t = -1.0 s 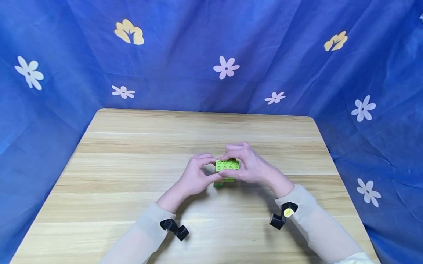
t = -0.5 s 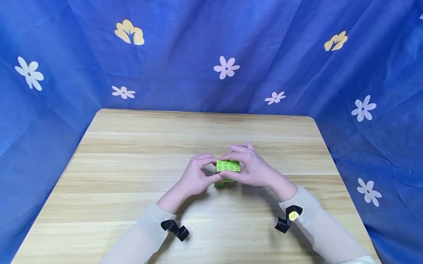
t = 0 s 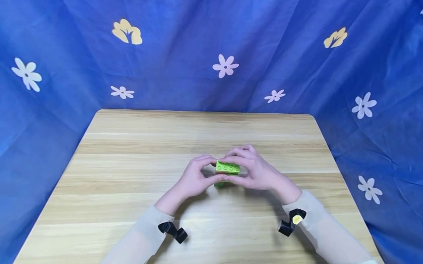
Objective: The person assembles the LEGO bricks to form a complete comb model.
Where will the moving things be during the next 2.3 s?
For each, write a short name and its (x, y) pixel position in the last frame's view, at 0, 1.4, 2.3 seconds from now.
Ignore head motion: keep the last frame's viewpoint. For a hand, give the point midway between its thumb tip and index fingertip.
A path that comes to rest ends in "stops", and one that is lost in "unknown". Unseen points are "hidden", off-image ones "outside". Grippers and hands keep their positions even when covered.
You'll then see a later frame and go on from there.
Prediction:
left hand: (214, 172) (209, 161) (208, 158)
right hand: (211, 172) (222, 165) (221, 161)

